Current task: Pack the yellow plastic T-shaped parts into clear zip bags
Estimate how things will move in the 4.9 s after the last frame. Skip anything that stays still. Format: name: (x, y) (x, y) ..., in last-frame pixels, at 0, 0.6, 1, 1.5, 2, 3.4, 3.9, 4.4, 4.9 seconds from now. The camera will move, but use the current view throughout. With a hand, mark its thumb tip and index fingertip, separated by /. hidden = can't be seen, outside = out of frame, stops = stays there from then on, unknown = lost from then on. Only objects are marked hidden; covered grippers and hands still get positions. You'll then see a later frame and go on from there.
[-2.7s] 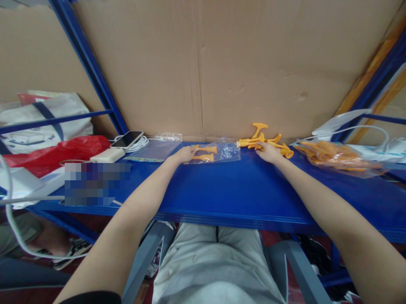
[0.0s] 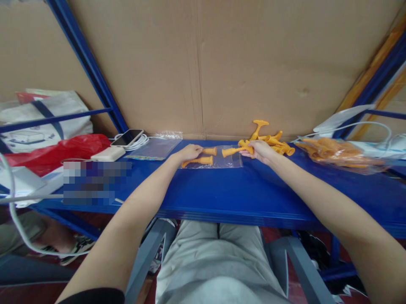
clear zip bag: (214, 157) (220, 157) (220, 157) (220, 158) stops
yellow T-shaped part: (237, 151) (233, 148) (235, 147) (232, 148) (230, 151) (226, 153) (223, 155) stops
left hand: (202, 149)/(205, 152) (208, 152)/(211, 154) (209, 152)/(211, 154) (208, 150)/(209, 151) (207, 145)/(208, 142) (205, 144)/(209, 146) stops
right hand: (246, 146)/(244, 142) (243, 151)/(248, 143) (245, 150)/(248, 142) (243, 149)/(246, 143) (239, 150)/(241, 149) (234, 150)/(237, 156) (232, 154)/(236, 157) (233, 155)/(235, 150) (228, 161)/(235, 159)

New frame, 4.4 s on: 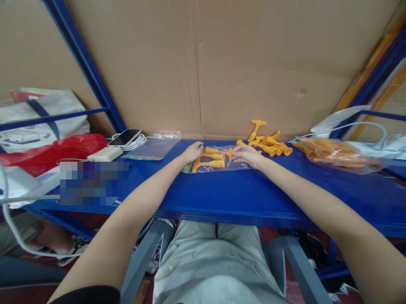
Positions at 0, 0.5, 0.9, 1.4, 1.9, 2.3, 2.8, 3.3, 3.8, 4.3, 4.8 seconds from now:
left hand: (202, 146)/(205, 145) (204, 145)/(206, 147) (209, 150)/(208, 156) (211, 152)/(210, 155) (210, 153)/(212, 153) (210, 153)/(214, 153) (209, 153)/(211, 155) (210, 152)/(210, 156) (210, 151)/(210, 155) (211, 151)/(209, 158) (211, 151)/(208, 159)
right hand: (231, 155)/(233, 150) (226, 161)/(233, 159) (225, 159)/(232, 155) (224, 161)/(220, 161) (225, 159)/(219, 153) (233, 155)/(232, 152) (229, 156)/(227, 154) (225, 159)/(222, 158) (225, 165)/(218, 162) (228, 158)/(220, 157) (237, 153)/(231, 154)

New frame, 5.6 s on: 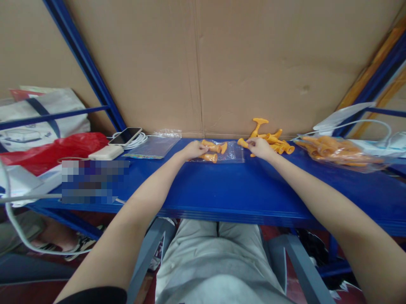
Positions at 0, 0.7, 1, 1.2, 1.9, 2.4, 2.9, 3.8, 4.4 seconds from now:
yellow T-shaped part: (247, 145) (247, 144) (240, 151) (237, 152) (228, 155) (226, 156) (221, 153) (222, 151) hidden
right hand: (247, 145)/(242, 145) (255, 149)/(255, 151) (247, 152)/(247, 153) (243, 153)/(242, 153) (237, 156)/(234, 158) (237, 152)/(242, 159) (232, 151)/(235, 154) (233, 156)/(233, 154) (263, 143)/(265, 142)

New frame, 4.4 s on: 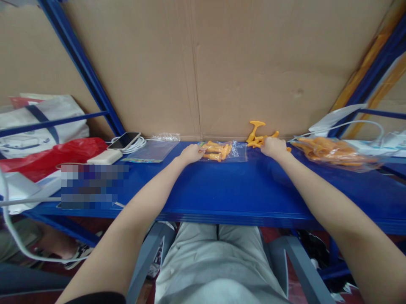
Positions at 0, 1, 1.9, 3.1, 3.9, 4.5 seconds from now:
yellow T-shaped part: (258, 144) (250, 147) (239, 149) (233, 152) (229, 153) hidden
left hand: (204, 151)/(204, 152) (200, 149)/(199, 151) (208, 152)/(201, 161) (208, 152)/(205, 160) (213, 152)/(215, 151) (207, 147)/(208, 149)
right hand: (260, 145)/(263, 144) (256, 147)/(250, 146) (242, 151)/(239, 151) (233, 156)/(235, 157) (239, 149)/(239, 149) (233, 152)/(240, 152)

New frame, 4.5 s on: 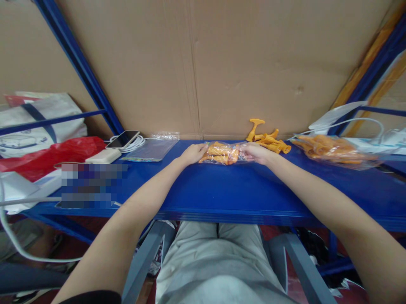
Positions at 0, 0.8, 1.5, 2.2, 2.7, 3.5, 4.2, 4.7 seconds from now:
clear zip bag: (222, 154) (224, 154) (222, 155) (222, 162) (224, 165) (224, 168) (222, 166) (222, 165)
left hand: (207, 146)/(208, 148) (210, 144)/(210, 149) (211, 144)/(209, 152) (203, 141)/(205, 146) (206, 146)/(206, 147) (209, 154)/(207, 150) (199, 152)/(205, 155) (201, 151)/(203, 156)
right hand: (232, 150)/(240, 151) (238, 149)/(242, 153) (238, 151)/(240, 152) (240, 141)/(245, 152) (238, 151)/(238, 150) (237, 152)/(235, 148) (241, 153)/(239, 153) (243, 154)/(241, 157)

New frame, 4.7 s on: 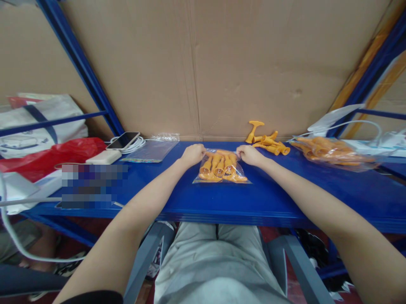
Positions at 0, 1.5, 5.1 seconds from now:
clear zip bag: (221, 166) (224, 178) (332, 145)
left hand: (201, 152)/(203, 158) (211, 151)/(218, 155) (178, 156)/(179, 151)
right hand: (242, 155)/(240, 158) (231, 161)/(228, 163) (261, 150)/(261, 146)

